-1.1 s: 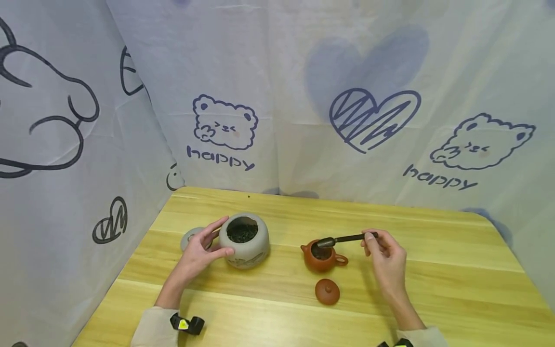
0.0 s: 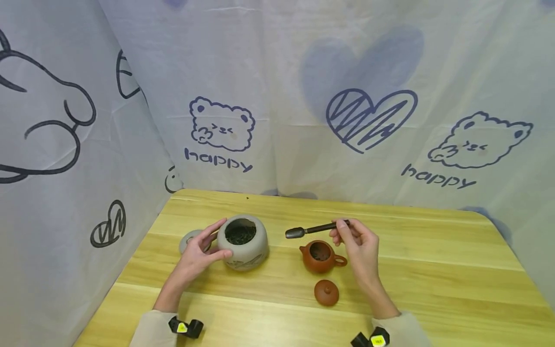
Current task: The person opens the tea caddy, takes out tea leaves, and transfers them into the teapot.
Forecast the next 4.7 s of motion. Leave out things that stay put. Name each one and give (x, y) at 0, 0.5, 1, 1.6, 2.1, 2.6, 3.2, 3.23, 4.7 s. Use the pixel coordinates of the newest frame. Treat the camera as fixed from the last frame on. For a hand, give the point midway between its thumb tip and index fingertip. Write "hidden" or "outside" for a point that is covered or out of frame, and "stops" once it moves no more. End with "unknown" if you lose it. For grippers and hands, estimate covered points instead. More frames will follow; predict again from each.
dark wooden tea scoop: (317, 228) (289, 221) (264, 221) (253, 224) (251, 228) (252, 228) (257, 228) (258, 228) (264, 228)
right hand: (331, 219) (302, 213) (272, 213) (257, 216) (252, 223) (254, 226) (262, 219) (263, 219) (278, 218)

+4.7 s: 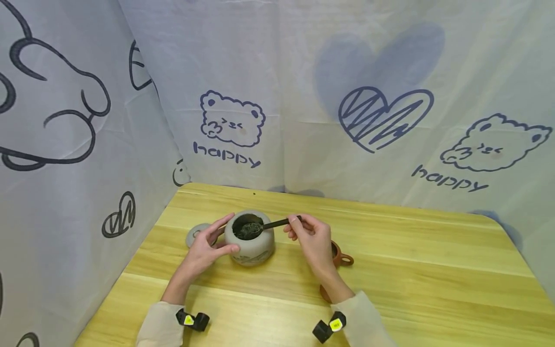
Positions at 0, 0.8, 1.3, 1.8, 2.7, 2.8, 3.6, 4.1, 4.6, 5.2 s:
dark wooden tea scoop: (272, 225) (288, 228) (306, 234) (327, 233) (349, 243) (350, 243) (348, 242) (351, 242) (358, 240) (380, 255)
right hand: (286, 215) (303, 219) (321, 225) (341, 225) (362, 234) (362, 234) (355, 237) (359, 236) (372, 232) (390, 237)

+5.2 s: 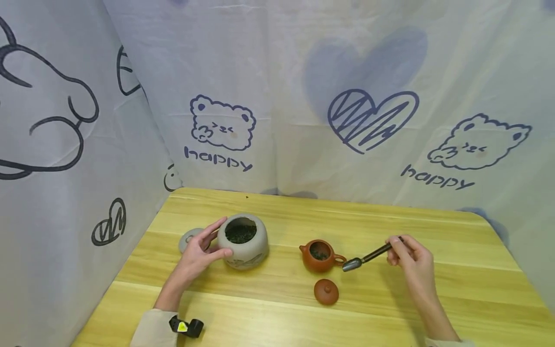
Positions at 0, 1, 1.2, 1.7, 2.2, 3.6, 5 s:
dark wooden tea scoop: (373, 254) (390, 259) (386, 261) (382, 263) stops
right hand: (382, 236) (394, 262) (390, 267) (381, 268) (375, 269) (352, 257) (320, 284)

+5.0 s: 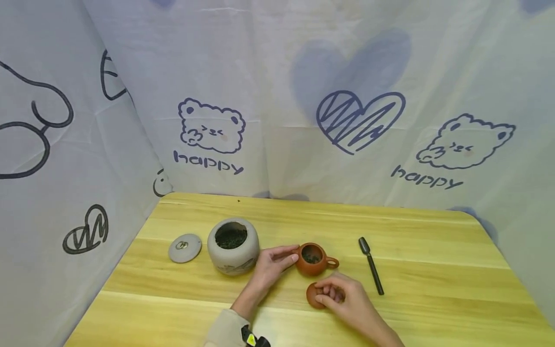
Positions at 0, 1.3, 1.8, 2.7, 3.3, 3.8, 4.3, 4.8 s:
red clay teapot lid: (317, 295) (319, 266) (312, 258) (310, 256) stops
left hand: (296, 247) (295, 247) (294, 247) (294, 248) (293, 247) (292, 242) (269, 231) (225, 215)
right hand: (311, 287) (314, 259) (306, 249) (305, 246) (305, 247) (308, 241) (302, 233) (278, 228)

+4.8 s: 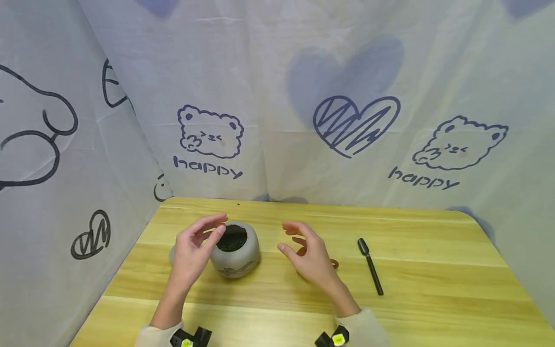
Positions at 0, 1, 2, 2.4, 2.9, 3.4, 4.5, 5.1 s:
gray tea caddy lid: (174, 254) (174, 254) (188, 253) (191, 251) (192, 252) (192, 254) (191, 245) (194, 242)
left hand: (226, 219) (191, 232) (187, 245) (188, 243) (189, 246) (191, 247) (187, 232) (189, 228)
right hand: (278, 231) (249, 240) stops

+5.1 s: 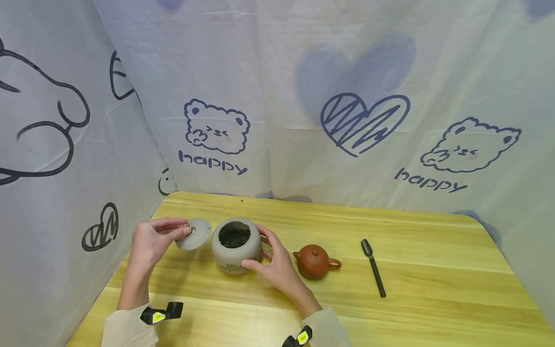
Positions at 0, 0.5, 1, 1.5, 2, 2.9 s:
gray tea caddy lid: (193, 234) (201, 231) (214, 235) (224, 235) (232, 232) (235, 235)
left hand: (191, 222) (200, 220) (213, 222) (221, 222) (230, 219) (231, 225)

